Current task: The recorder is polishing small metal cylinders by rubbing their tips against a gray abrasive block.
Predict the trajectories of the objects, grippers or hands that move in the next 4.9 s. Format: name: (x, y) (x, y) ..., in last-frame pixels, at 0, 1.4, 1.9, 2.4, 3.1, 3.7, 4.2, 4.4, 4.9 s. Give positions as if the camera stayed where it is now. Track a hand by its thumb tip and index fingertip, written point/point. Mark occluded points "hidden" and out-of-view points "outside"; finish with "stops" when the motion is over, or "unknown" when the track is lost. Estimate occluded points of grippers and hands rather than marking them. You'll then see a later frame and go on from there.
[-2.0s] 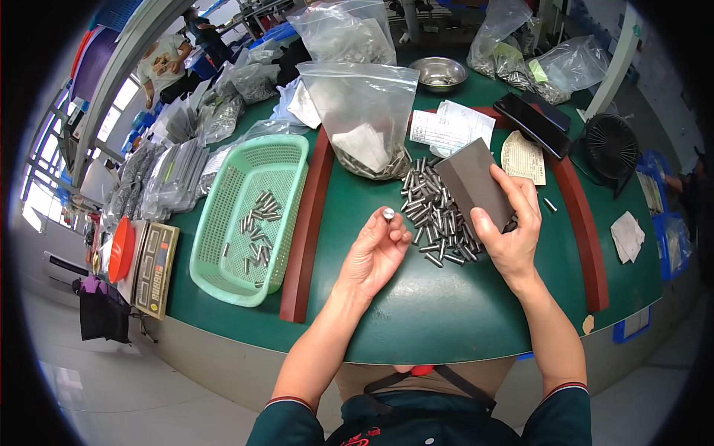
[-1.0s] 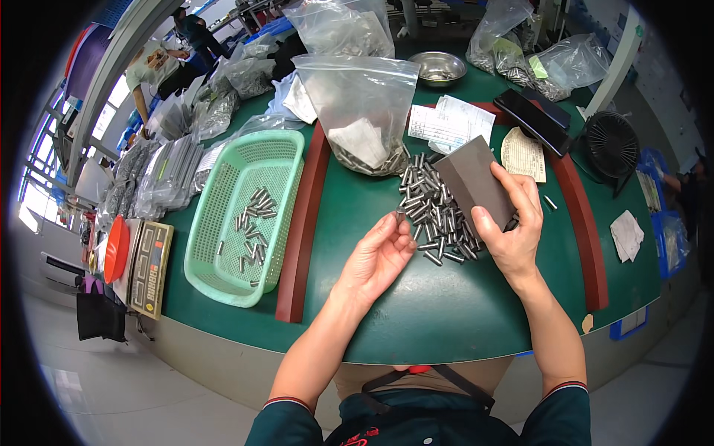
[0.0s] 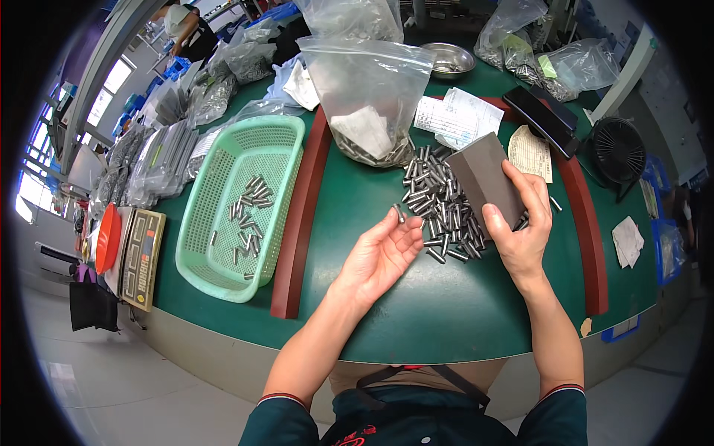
gray abrasive block: (486, 183) (486, 180) (487, 179) (486, 178) (465, 197) (447, 197) (448, 183) (490, 186) (472, 192)
small metal cylinder: (398, 213) (241, 201) hidden hidden hidden hidden hidden hidden hidden
small metal cylinder: (422, 228) (422, 228) (422, 228) (418, 221) (409, 204) (417, 222) (423, 218) (425, 216) (415, 207)
left hand: (387, 208)/(399, 211) (229, 200)/(245, 179) (412, 241)/(403, 235) (408, 232)/(401, 226) (398, 216)/(394, 205) (414, 227)/(407, 218) (435, 238)/(430, 229) (419, 230)/(414, 218) (406, 221)/(400, 209)
right hand: (481, 210)/(501, 165) (483, 207)/(504, 162) (483, 207)/(505, 162) (482, 207)/(504, 162) (458, 232)/(478, 179) (437, 236)/(460, 182) (443, 216)/(469, 167) (475, 208)/(502, 167) (461, 227)/(487, 177)

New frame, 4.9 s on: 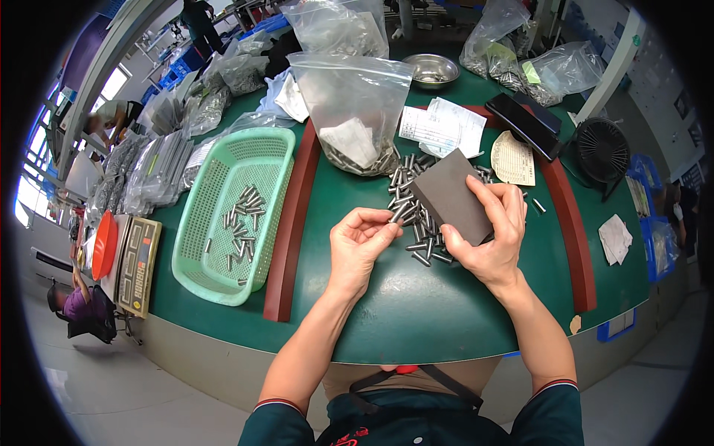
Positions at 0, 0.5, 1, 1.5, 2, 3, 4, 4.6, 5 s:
gray abrasive block: (454, 197) (434, 213) (461, 194) (453, 199) (445, 205) (459, 194) (454, 195) (436, 213) (427, 207)
small metal cylinder: (398, 213) (391, 220) (413, 223) (409, 222) (407, 221) (390, 210) (387, 212) (393, 224) (405, 232)
left hand: (392, 227)/(386, 216) (396, 233)/(390, 226) (403, 239)/(401, 230) (399, 233)/(386, 212) (395, 228)/(391, 216) (374, 217)/(380, 213) (371, 218)/(383, 214) (378, 220)/(388, 220) (388, 222)/(396, 227)
right hand: (445, 231)/(467, 182) (424, 245)/(443, 193) (451, 217)/(474, 179) unknown

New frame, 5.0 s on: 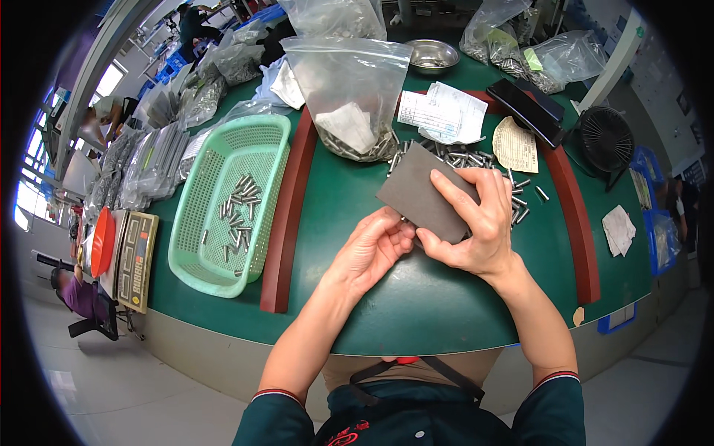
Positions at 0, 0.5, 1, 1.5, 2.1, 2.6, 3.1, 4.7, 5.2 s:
gray abrasive block: (426, 193) (474, 171) (464, 174) (460, 176) (456, 179) (426, 200) (433, 203) (466, 172) hidden
left hand: (387, 210)/(394, 214) (391, 215)/(401, 214) (385, 212)/(395, 209) (390, 217)/(399, 216) (381, 212)/(398, 214) (385, 215)/(388, 219) (384, 219)/(392, 217) (389, 217)/(409, 219) (385, 208)/(403, 209)
right hand: (426, 235)/(435, 179) (460, 199)/(484, 156) (453, 205)/(477, 160) unknown

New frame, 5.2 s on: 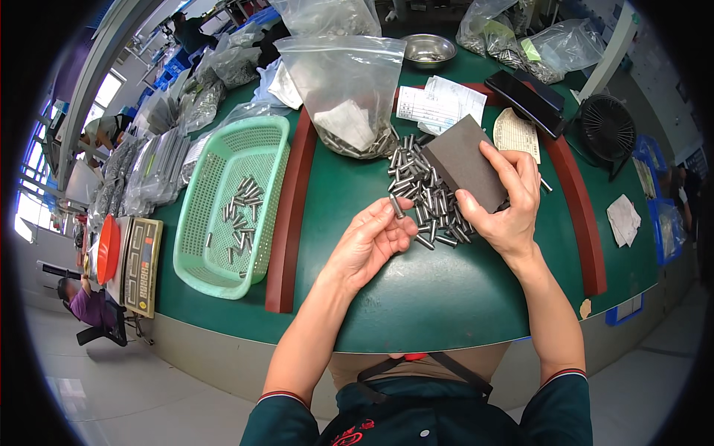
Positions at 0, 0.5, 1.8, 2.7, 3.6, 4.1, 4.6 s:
gray abrasive block: hidden hidden hidden (463, 169) (409, 217) (427, 183) (412, 215)
small metal cylinder: (396, 206) (395, 205) (390, 202) (389, 205) (398, 215) (404, 221) hidden
left hand: (387, 203)/(405, 204) (385, 201)/(408, 204) (385, 203)/(392, 191) (376, 204)/(389, 193) (387, 213)/(398, 205) (394, 215)/(401, 204) (392, 218)/(399, 205)

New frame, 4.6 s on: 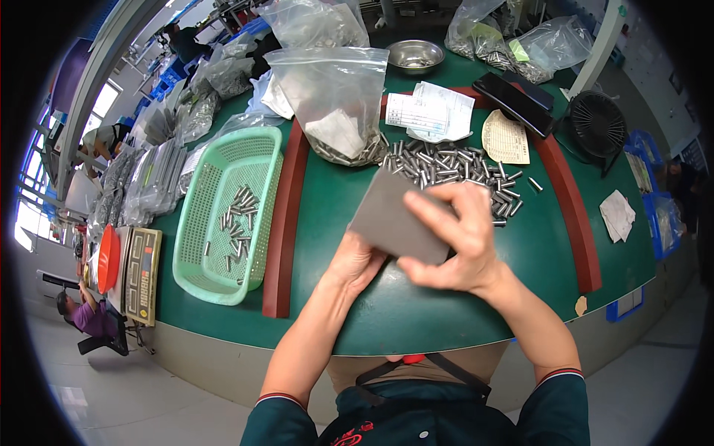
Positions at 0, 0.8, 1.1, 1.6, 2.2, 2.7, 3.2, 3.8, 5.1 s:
gray abrasive block: (400, 220) (396, 203) (390, 217) (417, 191) (422, 172) (382, 229) (433, 172) (436, 169) (444, 167)
left hand: (383, 222)/(390, 210) (376, 221)/(388, 207) (376, 219)/(388, 207) (376, 220)/(388, 210) (351, 232)/(377, 213) (378, 218)/(390, 211) (364, 225)/(386, 212) (382, 214)/(392, 231) (378, 216)/(388, 228)
right hand: (410, 250)/(417, 189) (405, 242)/(412, 185) (396, 251)/(404, 194) (415, 231)/(429, 175) (409, 219)/(425, 162) (395, 254)/(403, 193) (418, 220)/(437, 161) (420, 215)/(438, 157) (436, 200)/(458, 148)

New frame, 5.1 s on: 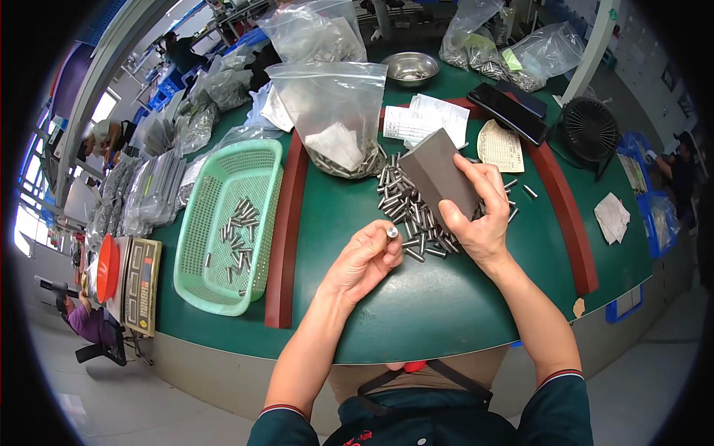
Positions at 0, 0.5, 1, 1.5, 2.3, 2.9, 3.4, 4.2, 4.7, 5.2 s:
gray abrasive block: (442, 178) (388, 253) (432, 187) (395, 236) (440, 189) (425, 197) (428, 195) (428, 195) (431, 195) (392, 234)
small metal cylinder: (392, 232) (393, 235) (394, 238) (388, 238) (377, 236) (380, 230) (387, 225) (389, 231) (377, 223) hidden
left hand: (379, 226)/(388, 238) (372, 230)/(386, 217) (380, 239)/(386, 234) (379, 231)/(391, 225) (373, 240)/(369, 224) (370, 236)/(368, 223) (373, 228)/(376, 215) (379, 234)/(375, 220) (370, 228)/(366, 217) (369, 230)/(379, 216)
right hand: (434, 210)/(454, 160) (399, 280)/(395, 224) (424, 223)/(438, 172) (408, 271)/(406, 214) (431, 220)/(446, 171) (423, 231)/(438, 179) (424, 231)/(439, 179) (421, 236)/(431, 182) (429, 224)/(444, 178) (398, 269)/(403, 212)

